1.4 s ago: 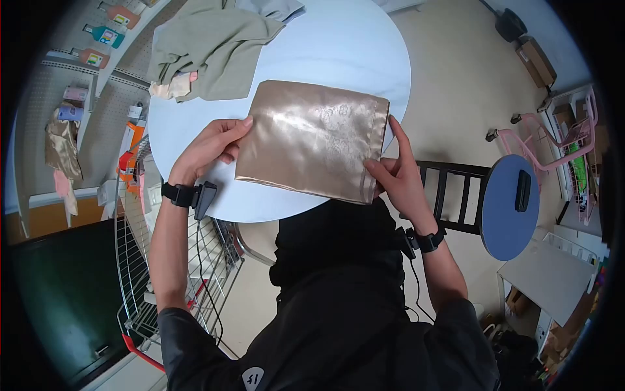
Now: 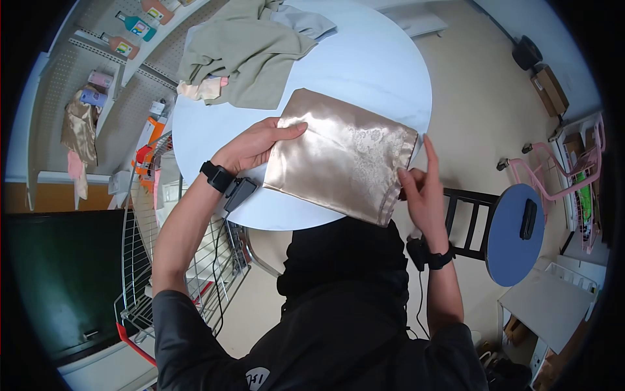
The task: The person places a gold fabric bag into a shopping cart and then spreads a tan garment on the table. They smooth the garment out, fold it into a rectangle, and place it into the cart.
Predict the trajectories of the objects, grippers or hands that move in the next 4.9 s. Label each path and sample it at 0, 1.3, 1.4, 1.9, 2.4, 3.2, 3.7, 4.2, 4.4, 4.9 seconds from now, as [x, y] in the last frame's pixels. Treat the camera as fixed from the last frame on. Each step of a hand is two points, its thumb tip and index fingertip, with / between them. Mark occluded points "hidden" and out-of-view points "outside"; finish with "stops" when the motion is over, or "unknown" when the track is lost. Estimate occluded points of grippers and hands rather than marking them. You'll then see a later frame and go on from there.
folded gold satin bag: [340, 154] [148, 174] [156, 171] [184, 169] [181, 167] [174, 169] [167, 171] stops
tan cloth garment: [246, 54] [246, 54] [246, 54] [246, 54] [246, 54] [246, 54] [243, 44] [266, 63] [273, 70] [278, 69]
left hand: [303, 125]/[309, 132] [125, 164]/[125, 166] [131, 162]/[134, 164] [182, 164]/[172, 160] [187, 166]/[174, 160] [169, 111]/[156, 102] [247, 87]/[241, 83] [338, 142]/[332, 134] [335, 150]/[336, 139] [287, 104]/[302, 86]
right hand: [405, 171]/[426, 139] [367, 137]/[364, 117] [363, 138]/[363, 118] [358, 137]/[361, 121] [360, 139]/[358, 125] [355, 139]/[358, 130] [361, 142]/[363, 140] [348, 150]/[353, 101] [358, 151]/[345, 111] [355, 168]/[345, 160]

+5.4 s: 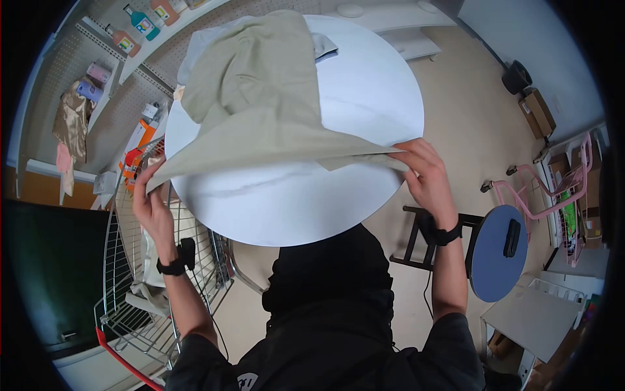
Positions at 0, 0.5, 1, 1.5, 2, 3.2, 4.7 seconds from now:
tan cloth garment: [269, 103] [256, 122] [265, 143] [258, 145] [275, 136] [242, 124] [266, 129]
left hand: [153, 182]/[156, 165] [176, 226]/[182, 214] [169, 240]/[173, 237] [151, 249]/[157, 243] [216, 221]/[213, 192] [237, 237]/[236, 213] [309, 260]/[329, 248]
right hand: [398, 164]/[397, 155] [399, 146]/[400, 139] [458, 160]/[468, 150] [407, 166]/[401, 167] [337, 218]/[335, 214] [310, 66]/[300, 45] [311, 8]/[311, 18]

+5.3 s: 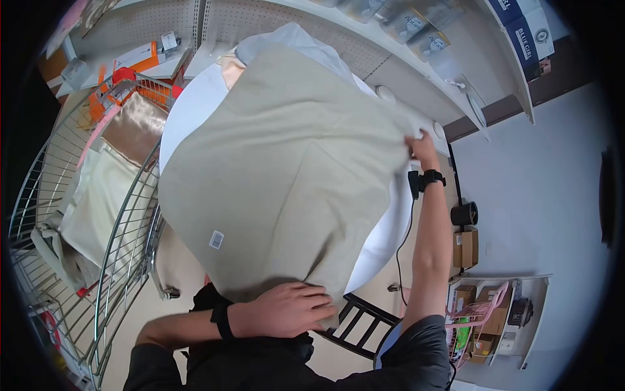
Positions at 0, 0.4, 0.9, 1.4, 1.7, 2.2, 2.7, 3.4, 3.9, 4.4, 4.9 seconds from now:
tan cloth garment: [283, 174] [296, 185] [299, 178] [298, 182] [289, 177] [292, 170] [288, 159] [291, 157] [287, 161] [300, 192] [278, 205]
left hand: [321, 329]/[334, 309] [314, 54]/[304, 47] [306, 38]/[288, 67] [332, 110]/[315, 112] [311, 114]/[296, 103] [338, 11]/[338, 2] [317, 13]/[314, 8] [308, 8]/[305, 4] [301, 17]/[298, 10] [242, 147]/[237, 125] [167, 222]/[162, 202]
right hand: [406, 137]/[418, 131] [390, 169]/[399, 148] [365, 208]/[375, 183] unknown

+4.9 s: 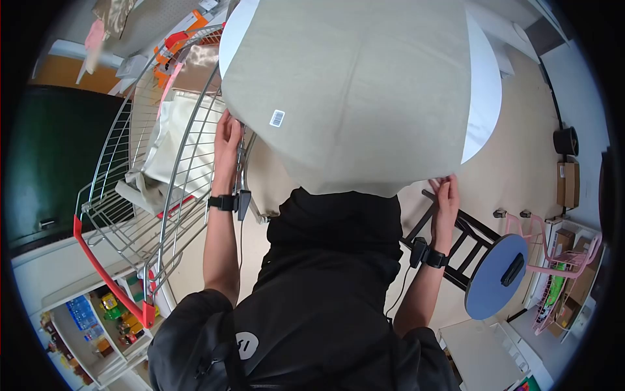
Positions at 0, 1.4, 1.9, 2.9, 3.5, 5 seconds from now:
tan cloth garment: [347, 83] [353, 108] [354, 110] [356, 102] [367, 95] [370, 97]
left hand: [235, 119]/[232, 108] [307, 145]/[302, 117] [300, 145]/[300, 119] [250, 141]/[244, 130] [210, 153]/[216, 147] [185, 212]/[191, 201]
right hand: [446, 178]/[445, 163] [454, 202]/[453, 205] [452, 202]/[451, 204] [442, 207]/[453, 191] [448, 241]/[445, 230] [477, 274]/[476, 263]

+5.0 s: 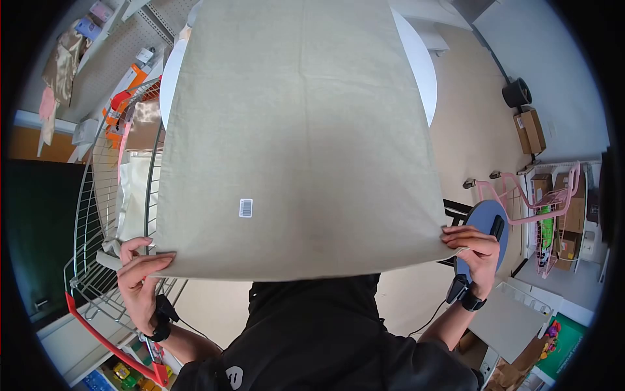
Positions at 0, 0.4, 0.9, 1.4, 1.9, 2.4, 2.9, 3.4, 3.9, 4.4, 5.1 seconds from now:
tan cloth garment: [303, 122] [304, 136] [310, 175] [308, 95] [306, 72] [307, 72] [306, 68] [305, 69] [306, 69] [310, 34] outside
left hand: [164, 272]/[167, 260] [179, 308]/[178, 290] [162, 344]/[164, 338] [129, 65]/[137, 67] [190, 5]/[193, 14] [205, 4]/[206, 13] [202, 2]/[205, 8] [201, 7]/[204, 10] [200, 10]/[203, 14] outside unknown
right hand: [453, 253]/[449, 243] [443, 272]/[443, 262] [472, 296]/[465, 284] [455, 64]/[452, 69] [404, 19]/[404, 28] [392, 20]/[396, 23] [384, 18]/[390, 19] [386, 15]/[388, 19] [389, 14]/[391, 17] outside unknown

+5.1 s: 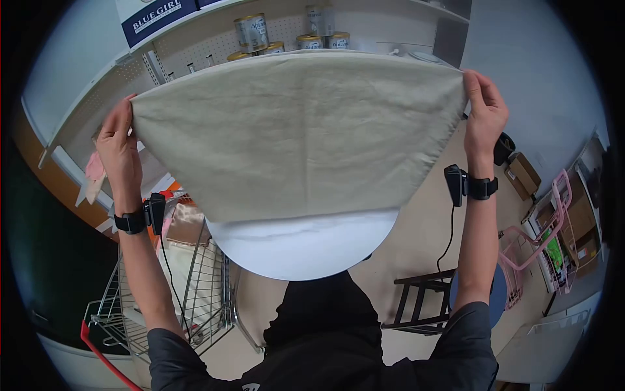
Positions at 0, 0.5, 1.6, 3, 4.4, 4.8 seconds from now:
tan cloth garment: [305, 137] [306, 212] [304, 206] [312, 220] stops
left hand: [122, 106]/[131, 96] [204, 148]/[208, 151] [307, 173]/[301, 153] [250, 274]/[241, 251] [224, 259]/[227, 262] [220, 259]/[223, 263]
right hand: [469, 75]/[465, 69] [387, 129]/[387, 131] [311, 162]/[309, 146] [353, 273]/[355, 241] [396, 235]/[387, 244] [397, 235]/[389, 246]

